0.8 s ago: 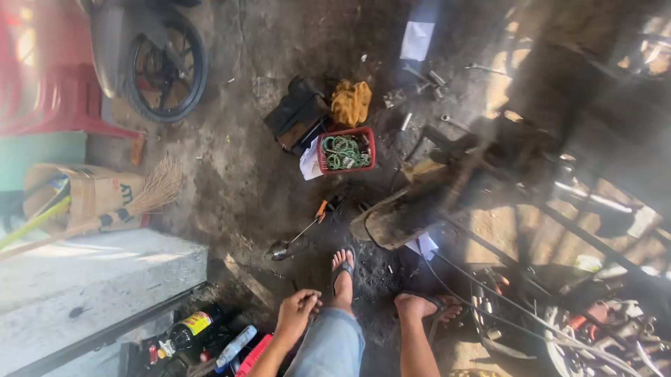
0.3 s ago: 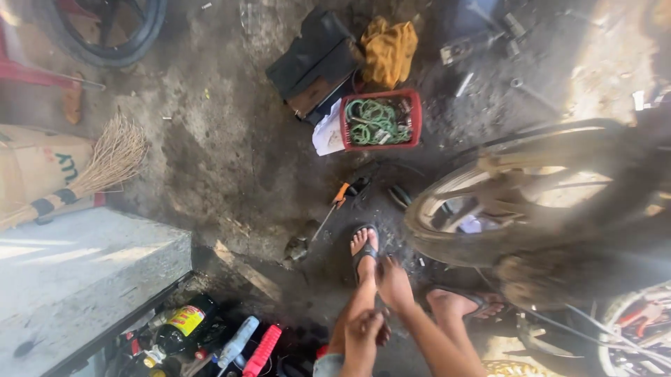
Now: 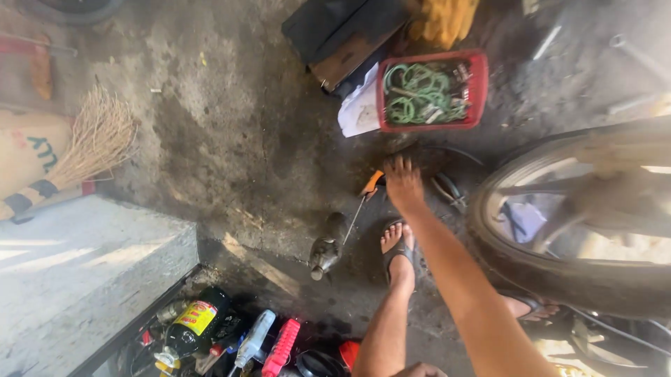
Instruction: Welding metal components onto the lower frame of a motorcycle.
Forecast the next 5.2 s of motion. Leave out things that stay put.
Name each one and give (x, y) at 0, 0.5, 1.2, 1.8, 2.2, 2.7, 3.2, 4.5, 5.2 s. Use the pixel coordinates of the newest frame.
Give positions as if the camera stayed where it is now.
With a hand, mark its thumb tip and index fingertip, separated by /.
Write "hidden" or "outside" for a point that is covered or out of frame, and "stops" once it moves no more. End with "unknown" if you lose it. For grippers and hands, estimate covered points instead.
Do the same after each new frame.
orange welding electrode holder with rod: (375, 180) (362, 201) (351, 205) (403, 328) outside (663, 364) outside outside outside
left hand: (405, 225)/(400, 223) (393, 234)/(386, 231) (378, 221)/(371, 216) (369, 219)/(359, 209) outside/(582, 348) outside outside outside outside
right hand: (392, 175)/(389, 161) (395, 193)/(397, 191) (361, 239)/(381, 217) (406, 370)/(420, 355) outside outside/(619, 376) (669, 351)/(666, 347) outside outside

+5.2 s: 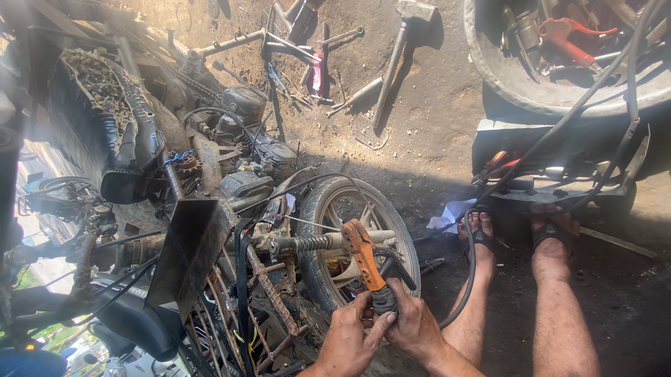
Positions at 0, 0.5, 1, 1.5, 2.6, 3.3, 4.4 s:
orange welding electrode holder with rod: (367, 268) (368, 269) (371, 266) (368, 266) (358, 266) (358, 267) (355, 275)

